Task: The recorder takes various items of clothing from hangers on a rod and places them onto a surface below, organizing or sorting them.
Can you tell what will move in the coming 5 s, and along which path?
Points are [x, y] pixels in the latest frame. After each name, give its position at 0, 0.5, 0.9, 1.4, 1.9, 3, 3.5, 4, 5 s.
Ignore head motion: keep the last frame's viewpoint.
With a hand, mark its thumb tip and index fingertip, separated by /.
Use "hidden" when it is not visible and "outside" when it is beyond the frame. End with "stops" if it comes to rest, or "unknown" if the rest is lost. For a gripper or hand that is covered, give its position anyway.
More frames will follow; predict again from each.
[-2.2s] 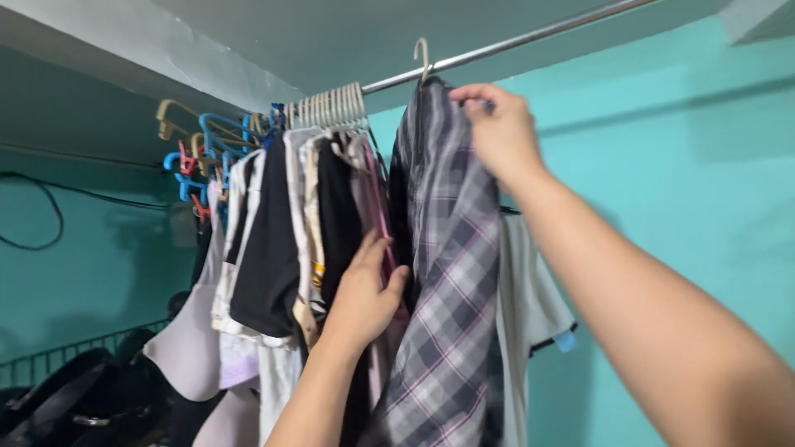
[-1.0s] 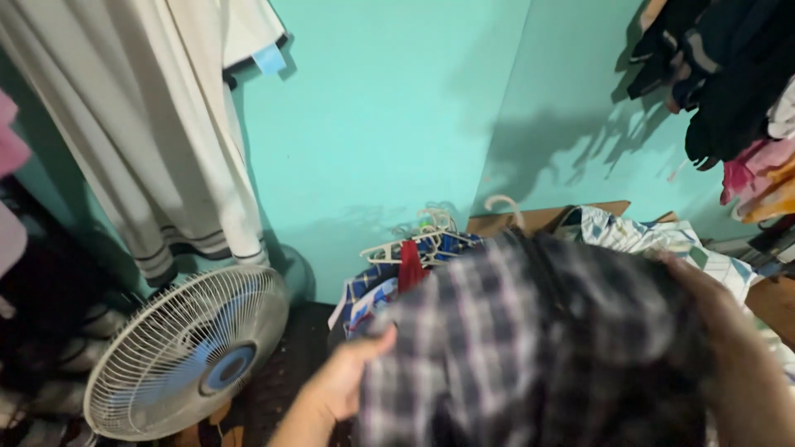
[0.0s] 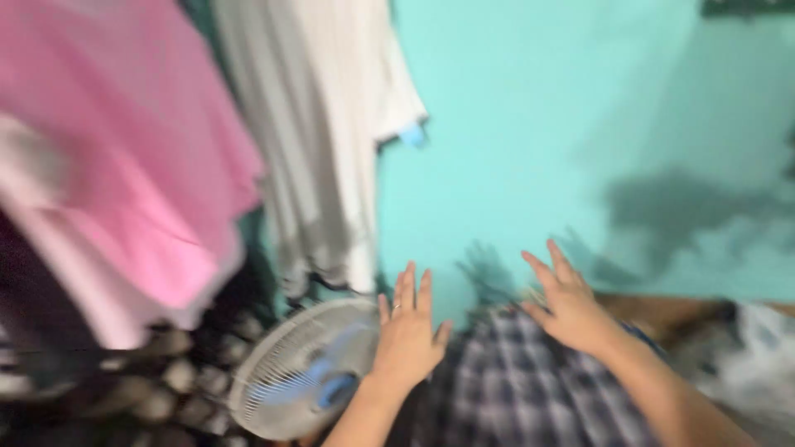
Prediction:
bright pink camisole on hanger: [137, 149] [137, 149] [137, 149] [170, 89] [469, 291] outside outside outside hidden
left hand: [449, 324]/[422, 272] outside outside outside [338, 127]/[289, 91] [505, 439]/[497, 430] outside outside/[555, 446] [59, 104]/outside
right hand: [526, 306]/[524, 249] outside outside outside outside outside/[694, 436] outside outside outside

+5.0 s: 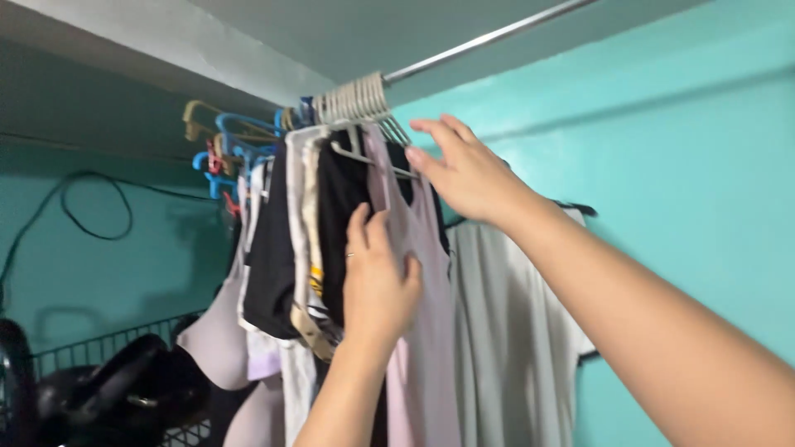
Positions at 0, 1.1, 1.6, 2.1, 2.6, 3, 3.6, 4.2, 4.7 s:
pale pink tank top on hanger: [425, 329] [512, 320] outside outside outside outside outside hidden hidden
black shorts on hanger: [343, 211] [343, 211] [343, 211] [343, 211] [343, 211] [343, 211] [343, 211] [343, 211] [435, 280]
left hand: [411, 258]/[384, 210] [471, 264]/[434, 221] outside outside outside outside outside [487, 434]/[458, 374] [395, 248]/[357, 186]
right hand: [413, 158]/[416, 124] [622, 126]/[601, 124] unknown

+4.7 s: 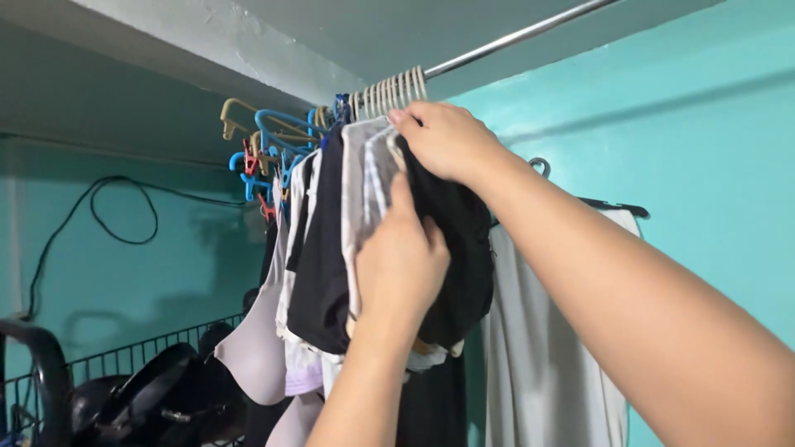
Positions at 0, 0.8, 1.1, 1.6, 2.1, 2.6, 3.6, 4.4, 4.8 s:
black shorts on hanger: [457, 248] [537, 232] [631, 183] outside outside outside hidden hidden hidden
zebra-print and beige shorts on hangers: [376, 186] [376, 186] [376, 186] [376, 186] [376, 186] [376, 186] [376, 186] [463, 281] [461, 254]
left hand: [426, 224]/[396, 178] [478, 224]/[471, 163] [539, 245]/[518, 180] [670, 387]/[602, 321] outside outside [381, 256]/[341, 203] [403, 265]/[384, 214] [422, 269]/[409, 231]
right hand: [400, 120]/[406, 114] [575, 136]/[551, 127] [704, 56]/[662, 54] outside unknown

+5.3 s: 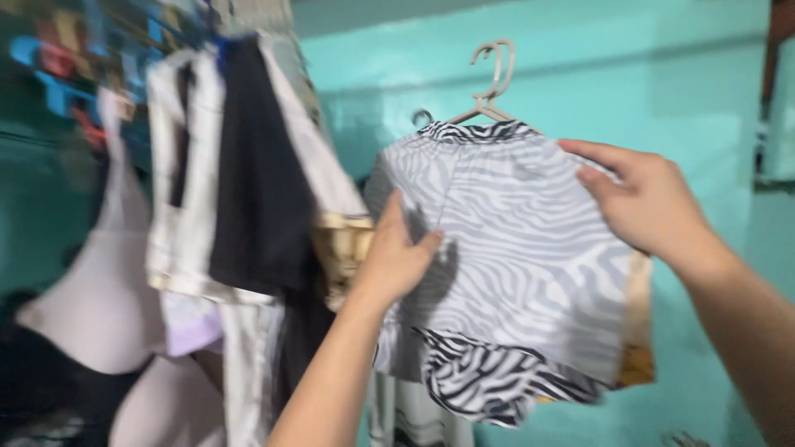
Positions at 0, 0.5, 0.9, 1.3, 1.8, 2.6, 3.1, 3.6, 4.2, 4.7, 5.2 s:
zebra-print and beige shorts on hangers: [509, 261] outside outside outside outside hidden hidden hidden hidden hidden hidden
black T-shirt and leaf-print garment on hangers: [317, 199] [317, 199] [317, 199] [317, 199] [317, 199] [317, 199] [358, 200] [391, 191] outside outside outside
left hand: [435, 235]/[390, 194] outside outside outside outside [256, 190]/[184, 102] [352, 213]/[310, 164] [352, 223]/[309, 170] [490, 325]/[444, 272] outside outside
right hand: [582, 177]/[567, 151] outside outside outside outside [275, 88]/[265, 33] [342, 99]/[324, 82] [437, 50]/[412, 31] outside outside outside

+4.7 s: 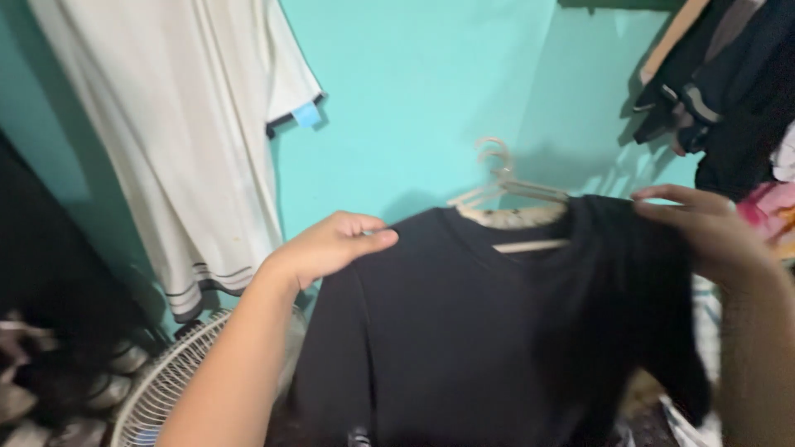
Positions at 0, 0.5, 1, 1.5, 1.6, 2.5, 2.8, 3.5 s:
black T-shirt and leaf-print garment on hangers: [497, 329] [442, 368] [463, 382] hidden hidden hidden hidden hidden
left hand: [395, 243]/[393, 256] [426, 370]/[393, 322] [421, 349]/[380, 300] unknown
right hand: [642, 206]/[632, 199] [478, 362]/[489, 326] [467, 312]/[479, 271] unknown

